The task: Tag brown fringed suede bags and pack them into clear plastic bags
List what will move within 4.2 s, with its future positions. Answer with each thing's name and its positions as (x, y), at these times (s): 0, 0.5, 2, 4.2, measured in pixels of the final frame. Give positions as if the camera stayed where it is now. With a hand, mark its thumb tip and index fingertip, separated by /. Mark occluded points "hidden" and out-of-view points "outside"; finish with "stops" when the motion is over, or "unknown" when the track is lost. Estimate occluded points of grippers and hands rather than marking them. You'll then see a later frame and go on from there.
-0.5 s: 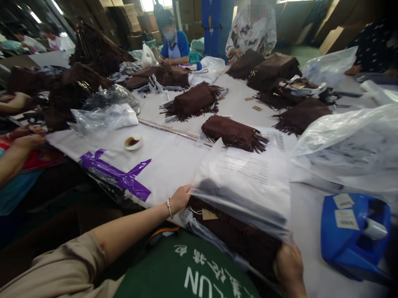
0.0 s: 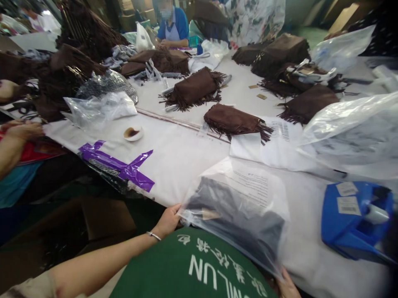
brown fringed suede bag: (233, 219) (240, 220) (232, 182) (232, 182)
clear plastic bag: (236, 207) (239, 213) (228, 192) (225, 205)
left hand: (190, 209)/(192, 209) (185, 205)/(189, 190) (263, 230)/(267, 227) (259, 281)/(266, 274)

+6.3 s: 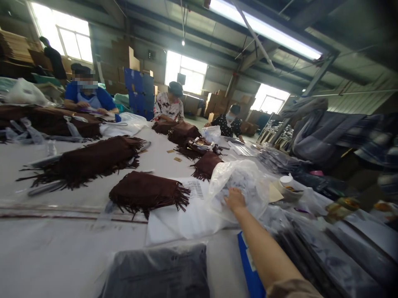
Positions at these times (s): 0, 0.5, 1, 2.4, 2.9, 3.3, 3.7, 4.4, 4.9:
brown fringed suede bag: (159, 273) (159, 273) (159, 273) (159, 273) (159, 273) (159, 273) outside outside outside
clear plastic bag: (159, 272) (159, 272) outside outside outside outside outside outside outside
right hand: (225, 196)/(227, 190) (242, 177)/(239, 181) (220, 258)/(220, 254) outside outside outside outside outside outside

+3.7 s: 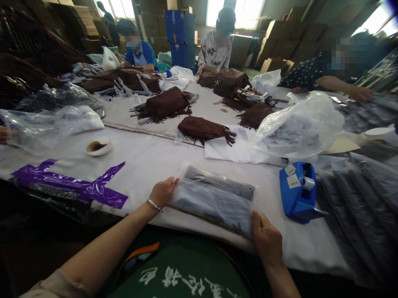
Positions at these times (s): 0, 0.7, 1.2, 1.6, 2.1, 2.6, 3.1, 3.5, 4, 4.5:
piece of clear tape: hidden (325, 210) (322, 217) (326, 220) (231, 186) (227, 182) (230, 191) (235, 188) (229, 190) (233, 196)
left hand: (176, 180)/(174, 185) (208, 190)/(204, 188) (209, 190)/(204, 189) (208, 190)/(204, 189) (207, 191)/(203, 190) stops
right hand: (253, 216)/(251, 221) (341, 211)/(330, 207) (326, 220)/(320, 219) (327, 219)/(344, 214) (234, 198)/(231, 176) (232, 186)/(226, 182) (231, 196)/(238, 193) (234, 190)/(245, 198) (228, 197)/(231, 191) (236, 192)/(231, 183)

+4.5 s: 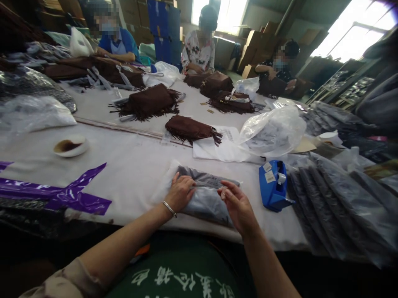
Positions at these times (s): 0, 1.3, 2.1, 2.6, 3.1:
piece of clear tape: (223, 193) (214, 210) (206, 210) (199, 209) hidden
left hand: (196, 190)/(197, 188) (214, 218)/(211, 211) (199, 211)/(198, 215) (200, 217)/(200, 221) (174, 181)/(171, 182)
right hand: (226, 189)/(220, 181) (222, 210)/(221, 198) (215, 221)/(211, 209) (204, 211)/(202, 214) (184, 184)/(187, 186)

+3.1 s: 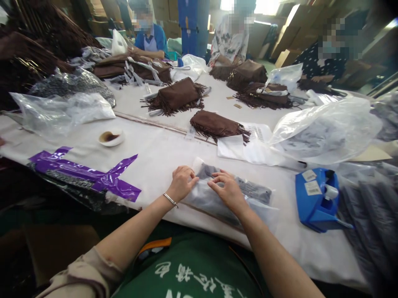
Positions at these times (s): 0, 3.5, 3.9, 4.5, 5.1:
brown fringed suede bag: (178, 94) (176, 89) (177, 94) (190, 119) (252, 124)
left hand: (198, 179)/(195, 179) (161, 90)/(156, 85) (170, 89)/(169, 92) (187, 90)/(191, 91) (214, 196)/(214, 190)

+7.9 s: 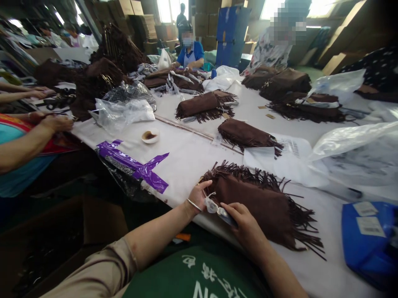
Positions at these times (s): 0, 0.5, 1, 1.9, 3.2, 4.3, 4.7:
brown fringed suede bag: (258, 205) (262, 206) (259, 201) (264, 211) (255, 211) (257, 210) (262, 213)
left hand: (215, 183)/(220, 181) (238, 203)/(237, 181) (255, 228)/(281, 220) (266, 245)/(290, 248) (217, 180)/(212, 174) (244, 167)/(246, 179) (254, 191)/(255, 190)
right hand: (232, 221)/(220, 205) (241, 229)/(240, 210) (331, 262)/(311, 248) (333, 226)/(310, 205) (329, 279)/(322, 273) (278, 181)/(267, 187) (276, 193)/(263, 186)

